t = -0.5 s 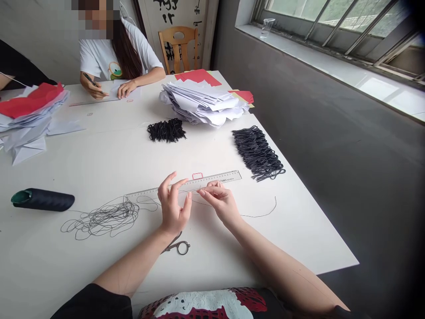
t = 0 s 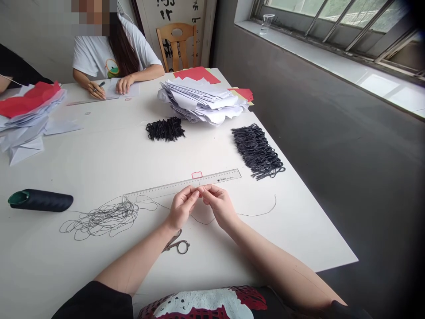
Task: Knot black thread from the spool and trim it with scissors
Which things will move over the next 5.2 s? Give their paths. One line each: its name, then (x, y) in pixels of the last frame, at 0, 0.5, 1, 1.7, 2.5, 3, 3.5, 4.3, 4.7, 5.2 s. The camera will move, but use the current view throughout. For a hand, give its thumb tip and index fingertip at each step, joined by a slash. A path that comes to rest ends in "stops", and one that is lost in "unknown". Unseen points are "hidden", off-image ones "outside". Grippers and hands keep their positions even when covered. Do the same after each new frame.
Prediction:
right hand: (199, 188)/(198, 193) (199, 187)/(196, 189) (201, 187)/(193, 187) (199, 189)/(194, 191) (201, 189)/(202, 194) (207, 181)/(205, 184) (199, 189)/(198, 195) stops

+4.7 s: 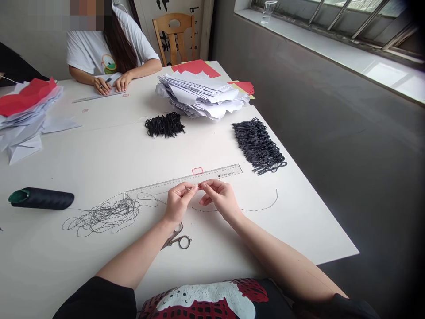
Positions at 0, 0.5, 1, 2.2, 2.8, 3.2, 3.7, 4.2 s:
long black thread: (199, 186) (198, 186) (198, 185) (204, 202) (201, 204) (196, 207) (190, 190) (190, 196)
left hand: (197, 187)/(196, 193) (197, 186)/(196, 193) (197, 186)/(198, 191) (201, 207)/(199, 212) (197, 210)/(194, 214) (193, 212)/(189, 213) (188, 188)/(186, 192) (191, 195)/(191, 198)
right hand: (200, 183)/(199, 189) (201, 183)/(200, 188) (203, 181)/(198, 184) (307, 151)/(308, 153) (343, 159)/(345, 157) (352, 162)/(355, 160) (273, 171)/(271, 173) (192, 196)/(189, 192)

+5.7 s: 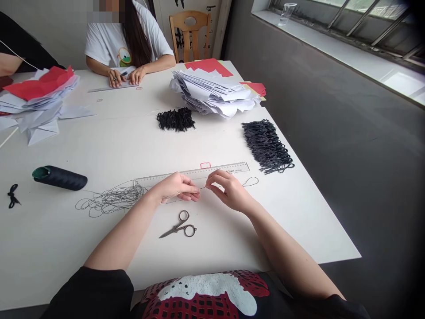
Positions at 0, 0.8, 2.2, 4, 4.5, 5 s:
small metal scissors: (179, 228) (183, 224) (197, 206) (192, 211) stops
long black thread: (202, 188) (198, 188) (192, 184) (200, 178) (148, 148) (102, 141)
short black thread piece: hidden hidden hidden (237, 185) (261, 197) (286, 209)
left hand: (202, 191)/(199, 194) (198, 188)/(195, 191) (194, 182)/(193, 187) (199, 175)/(198, 178) (142, 146)/(142, 147) (91, 141)/(89, 141)
right hand: (210, 186)/(207, 188) (193, 223)/(189, 223) (194, 216)/(204, 217) (253, 175)/(253, 177) unknown

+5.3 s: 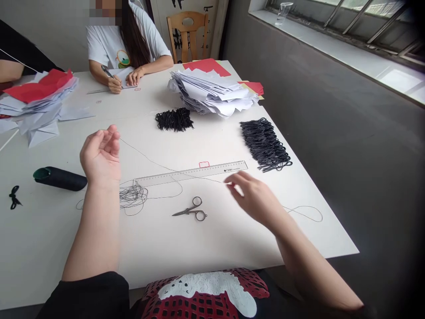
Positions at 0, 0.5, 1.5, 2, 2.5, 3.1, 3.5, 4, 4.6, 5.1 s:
long black thread: (122, 140) (168, 169) (199, 174) (199, 175) (200, 176) (200, 176) (201, 174) (200, 175) (204, 176) (203, 173)
left hand: (104, 134)/(105, 133) (153, 147)/(148, 135) (198, 174)/(198, 180) (198, 174)/(200, 178) (200, 179)/(201, 183) (200, 177)/(202, 183) (200, 177)/(199, 189) (201, 176)/(202, 185) (205, 179)/(209, 183) (205, 174)/(206, 182)
right hand: (228, 185)/(224, 185) (175, 179)/(173, 182) (201, 172)/(202, 177) (201, 173)/(202, 177) (200, 174)/(200, 177) (201, 173)/(201, 179) (201, 173)/(200, 177) (202, 173)/(201, 179) (205, 170)/(206, 177) (205, 171)/(205, 176)

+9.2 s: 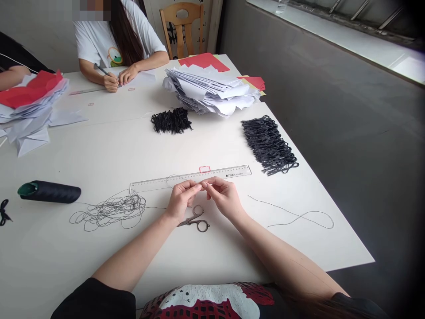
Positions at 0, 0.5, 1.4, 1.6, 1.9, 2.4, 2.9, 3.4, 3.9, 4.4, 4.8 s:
right hand: (202, 183)/(201, 187) (203, 180)/(201, 187) (204, 181)/(202, 188) (204, 181)/(203, 188) (204, 182)/(203, 188) (206, 183)/(202, 187) (204, 183)/(202, 188) (202, 184)/(203, 190) (200, 184)/(196, 183) (202, 183)/(201, 187) (209, 176)/(211, 182)

